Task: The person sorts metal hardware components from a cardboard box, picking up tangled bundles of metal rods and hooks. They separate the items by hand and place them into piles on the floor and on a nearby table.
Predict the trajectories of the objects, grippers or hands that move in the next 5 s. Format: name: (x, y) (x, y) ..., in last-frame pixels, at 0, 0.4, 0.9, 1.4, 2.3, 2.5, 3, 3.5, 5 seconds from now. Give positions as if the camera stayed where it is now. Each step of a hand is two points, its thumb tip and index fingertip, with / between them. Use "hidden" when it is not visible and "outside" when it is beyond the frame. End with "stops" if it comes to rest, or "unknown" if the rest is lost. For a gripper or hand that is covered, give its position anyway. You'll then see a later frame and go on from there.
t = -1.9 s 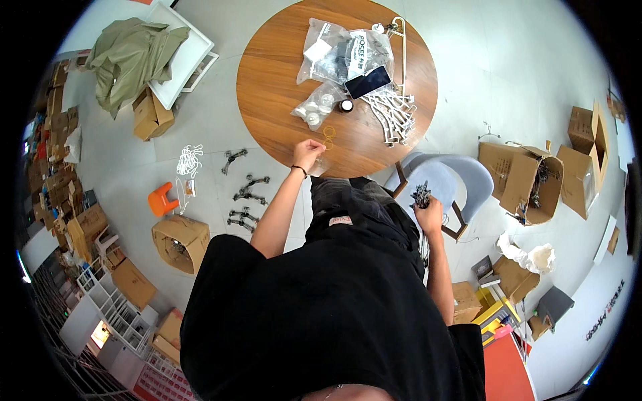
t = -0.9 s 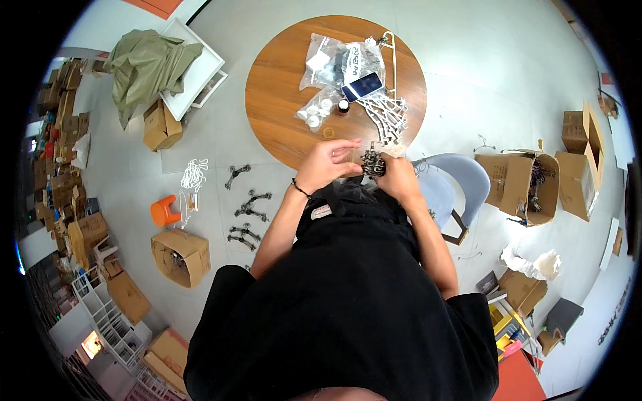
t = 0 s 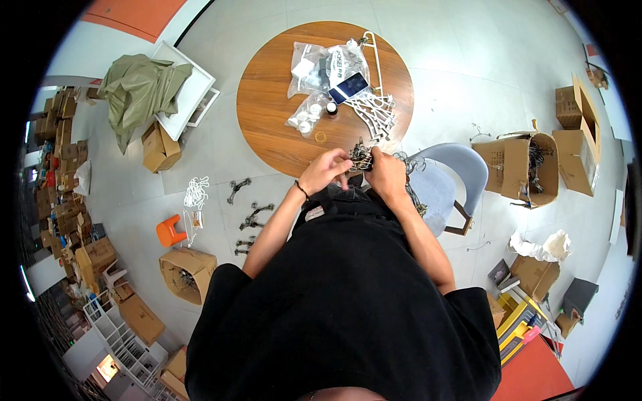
bundle of metal clip hangers: (373, 162) (374, 153) (379, 137) (364, 135) (364, 112) (363, 109) (372, 103) (364, 156) (386, 191)
left hand: (350, 164)/(350, 167) (348, 167)/(349, 175) (368, 154)/(365, 154) (359, 128)/(355, 133) (368, 145)/(375, 129) (392, 152)/(400, 124) (324, 107)/(336, 93) (347, 146)/(342, 147) (266, 206)/(271, 212)
right hand: (366, 167)/(377, 158) (370, 157)/(376, 149) (367, 149)/(370, 131) (365, 147)/(372, 135) (358, 120)/(367, 117) (357, 117)/(360, 119) (366, 110)/(373, 102) (351, 155)/(347, 149) (395, 189)/(394, 188)

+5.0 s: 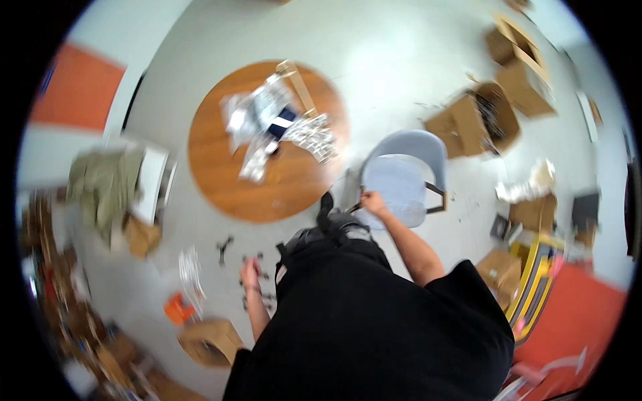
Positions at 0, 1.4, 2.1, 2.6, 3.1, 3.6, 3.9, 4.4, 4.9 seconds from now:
left hand: (252, 256)/(258, 260) (342, 315)/(352, 316) (402, 337)/(405, 333) (332, 336)/(337, 332) (254, 356)/(261, 353) (197, 349)/(203, 348) (189, 347)/(192, 345) (149, 315)/(145, 311) (132, 306)/(133, 303)
right hand: (365, 199)/(364, 199) (295, 195)/(301, 195) (297, 263)/(305, 260) (285, 261)/(292, 257) (237, 295)/(238, 285) (172, 298)/(174, 291) (147, 315)/(145, 309) (138, 316)/(139, 314) (137, 327)/(139, 327)

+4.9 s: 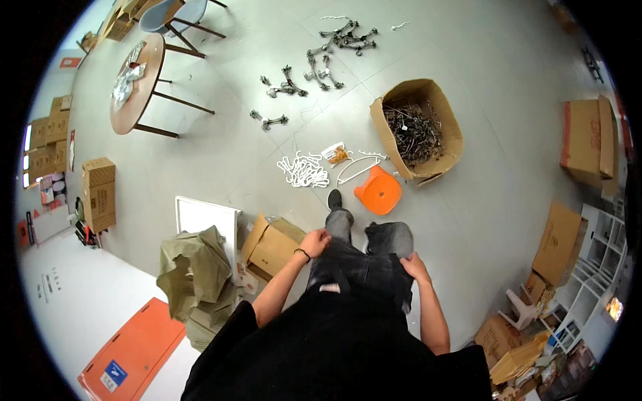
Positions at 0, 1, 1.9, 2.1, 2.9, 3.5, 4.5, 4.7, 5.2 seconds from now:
orange plastic stool: (378, 191) (370, 229) (374, 219) stops
metal clip hanger: hidden hidden hidden (438, 148) (467, 139) (447, 134) (447, 155) (439, 149) (440, 150)
left hand: (328, 237)/(326, 237) (328, 195)/(321, 187) (323, 204)/(320, 197) (331, 243)/(330, 243) (286, 219)/(285, 216) (367, 154)/(367, 150) (393, 169)/(394, 163) (391, 170)/(389, 168) (393, 177)/(390, 177)
right hand: (404, 258)/(408, 257) (370, 233)/(366, 220) (402, 172)/(404, 169) (434, 154)/(437, 154) (461, 137)/(453, 140) (449, 131)/(442, 136) (450, 157)/(441, 160) (440, 148)/(434, 153) (441, 147)/(435, 152)

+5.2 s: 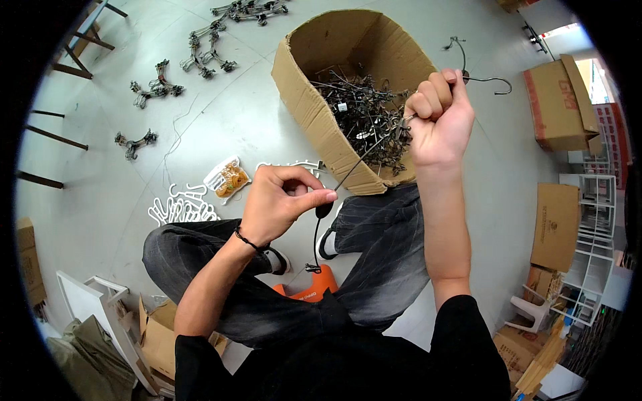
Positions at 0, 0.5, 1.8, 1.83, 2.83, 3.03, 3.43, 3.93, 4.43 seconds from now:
metal clip hanger: (461, 77) (394, 73) (280, 166) (280, 166) (241, 166) (237, 166) (239, 162) (233, 162) (222, 168)
metal clip hanger: (324, 207) (315, 187) (272, 165) (274, 165) hidden hidden hidden hidden hidden
metal clip hanger: hidden hidden hidden hidden hidden hidden (402, 118) (413, 106) (431, 77)
left hand: (331, 196)/(322, 198) (324, 182)/(311, 184) (264, 162)/(266, 159) (263, 161)/(266, 158) (238, 150)/(244, 146) (235, 151)/(242, 146) (237, 147)/(244, 143) (231, 146)/(238, 142) (221, 150)/(227, 148)
right hand: (459, 70)/(452, 84) (396, 69)/(384, 87) (288, 172)/(286, 182) (285, 173)/(282, 184) (370, 128)/(371, 128) (389, 110)/(390, 120) (394, 116)/(399, 121) (411, 113)/(412, 124) (446, 96)/(438, 107)

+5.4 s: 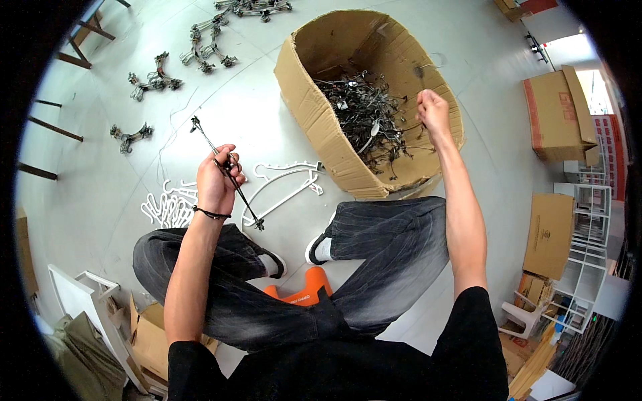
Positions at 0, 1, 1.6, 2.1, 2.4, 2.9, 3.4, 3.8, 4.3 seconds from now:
metal clip hanger: (224, 166) (235, 168) (240, 170) (242, 169) (249, 170) (266, 178) (275, 170) (395, 111) (411, 124)
metal clip hanger: (420, 76) (428, 90) (436, 115) (441, 120) (390, 147) (449, 110) (458, 97) (481, 110) (460, 114)
left hand: (227, 150)/(233, 147) (238, 151)/(245, 149) (241, 150)/(249, 150) (244, 149)/(251, 149) (251, 151)/(257, 153) (271, 164)/(277, 165) (291, 165)/(299, 166) (407, 129)/(409, 119) (424, 138)/(418, 135)
right hand: (428, 89)/(421, 100) (429, 101)/(420, 100) (431, 112)/(420, 120) (436, 112)/(424, 113) (386, 133)/(385, 139) (449, 103)/(446, 112) (444, 90)/(432, 99) (473, 102)/(464, 106) (451, 105)/(448, 112)

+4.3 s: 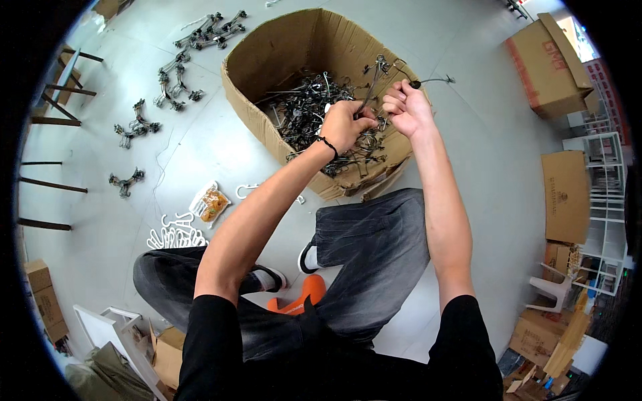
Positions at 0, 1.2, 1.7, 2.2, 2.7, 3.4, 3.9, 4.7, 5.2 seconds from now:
metal clip hanger: (357, 112) (292, 87) (235, 169) (209, 193) (198, 189) (187, 192) (195, 188) (203, 189) (219, 196)
metal clip hanger: (413, 85) (417, 69) (246, 177) (223, 200) (213, 199) (206, 203) (212, 199) (219, 201) (229, 204)
metal clip hanger: hidden hidden hidden hidden (354, 92) (380, 74) (404, 75) (365, 130) (261, 116)
left hand: (375, 123)/(369, 122) (309, 79)/(314, 85) (228, 146)/(248, 137) (202, 166)/(207, 184) (199, 164)/(206, 159) (186, 171)/(194, 165) (195, 169)/(203, 165) (203, 168)/(213, 163) (222, 175)/(236, 168)
right hand: (403, 79)/(398, 87) (414, 66)/(397, 82) (246, 171)/(259, 201) (343, 124)/(346, 111) (347, 84)/(358, 97) (406, 49)/(390, 57) (431, 46)/(415, 51) (352, 123)/(350, 122) (266, 85)/(267, 110)

